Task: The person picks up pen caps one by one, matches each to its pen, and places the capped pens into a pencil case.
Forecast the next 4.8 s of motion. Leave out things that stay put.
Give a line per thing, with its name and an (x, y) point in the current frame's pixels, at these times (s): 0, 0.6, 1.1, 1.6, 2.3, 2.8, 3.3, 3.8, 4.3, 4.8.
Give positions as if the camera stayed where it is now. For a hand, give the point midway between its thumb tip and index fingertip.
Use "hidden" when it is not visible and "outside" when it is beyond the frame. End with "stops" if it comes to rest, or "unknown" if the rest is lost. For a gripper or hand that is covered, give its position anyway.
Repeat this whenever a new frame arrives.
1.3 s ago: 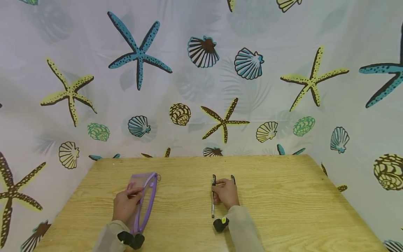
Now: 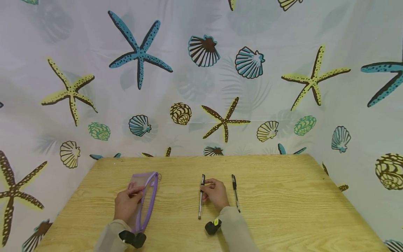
black capped gel pen: (201, 196) (188, 197) (177, 198) (166, 199) (156, 199) (151, 199) (147, 197) hidden hidden hidden
right hand: (202, 181) (191, 182) (179, 183) (169, 183) (161, 183) (156, 185) (152, 185) (149, 187) (154, 186) (161, 183)

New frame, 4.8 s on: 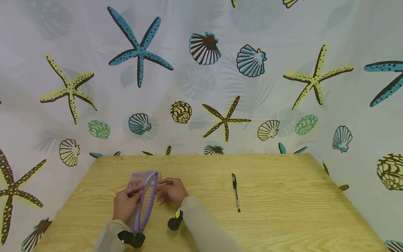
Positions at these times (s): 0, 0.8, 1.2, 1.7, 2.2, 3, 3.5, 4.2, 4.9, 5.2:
right hand: (161, 181) (182, 173) (194, 171) (215, 169) (227, 169) (239, 175) (237, 180) (234, 185) stops

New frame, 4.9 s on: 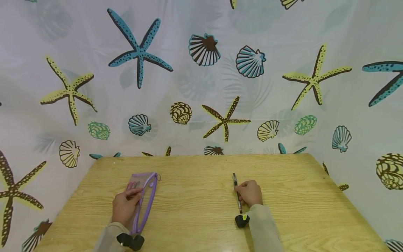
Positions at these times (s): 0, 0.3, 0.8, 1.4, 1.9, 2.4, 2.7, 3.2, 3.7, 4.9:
black capped gel pen: (237, 193) (238, 192) (237, 192) (236, 192) (233, 190) (223, 192) (214, 193) (202, 194) (186, 195) (164, 196)
right hand: (235, 185) (235, 184) (235, 184) (234, 183) (231, 182) (222, 183) (214, 185) (203, 185) (188, 186) (167, 186)

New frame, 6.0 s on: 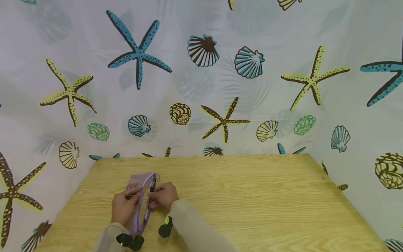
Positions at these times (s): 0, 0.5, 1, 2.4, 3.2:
right hand: (153, 191) (150, 192) (149, 192) (160, 188) (170, 186)

